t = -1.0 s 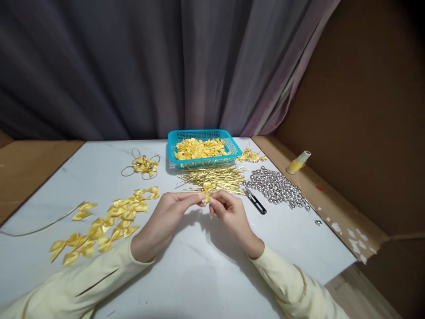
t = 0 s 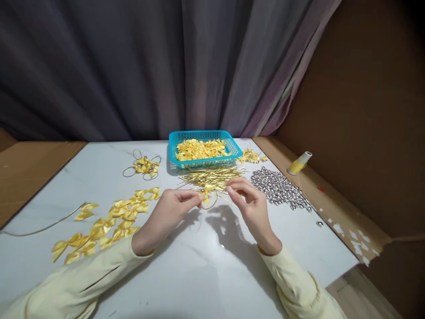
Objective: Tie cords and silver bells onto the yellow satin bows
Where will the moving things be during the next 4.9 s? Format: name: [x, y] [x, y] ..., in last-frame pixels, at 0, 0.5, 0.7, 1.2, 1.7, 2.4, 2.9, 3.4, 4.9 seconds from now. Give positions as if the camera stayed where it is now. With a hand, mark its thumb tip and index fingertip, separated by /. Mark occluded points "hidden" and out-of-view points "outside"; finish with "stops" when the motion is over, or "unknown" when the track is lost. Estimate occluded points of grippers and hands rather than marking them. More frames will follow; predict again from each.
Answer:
yellow satin bow with cord loop: [206, 196] [212, 203] [212, 206] [210, 213] [211, 213] [207, 211] [205, 210] [204, 208] [214, 204]
needle with thin yellow thread: [222, 189] hidden hidden hidden hidden [247, 208] [266, 213] [265, 238] hidden
left hand: [203, 195]/[204, 207] [210, 204]/[209, 218] [210, 207]/[208, 222] [212, 213]/[214, 221] [214, 211]/[215, 221] [207, 211]/[207, 221] [201, 209]/[200, 222] [201, 208]/[201, 220] [212, 202]/[209, 220]
right hand: [227, 191]/[225, 197] [216, 200]/[214, 203] [215, 202]/[213, 207] [213, 209]/[212, 217] [214, 209]/[212, 217] [286, 174]/[279, 177] [380, 205]/[363, 213] unknown

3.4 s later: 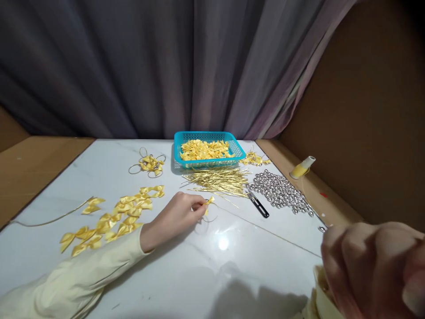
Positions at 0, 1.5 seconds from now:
yellow satin bow with cord loop: [209, 206] [219, 202]
left hand: [205, 206]/[205, 218] [217, 200]/[214, 217]

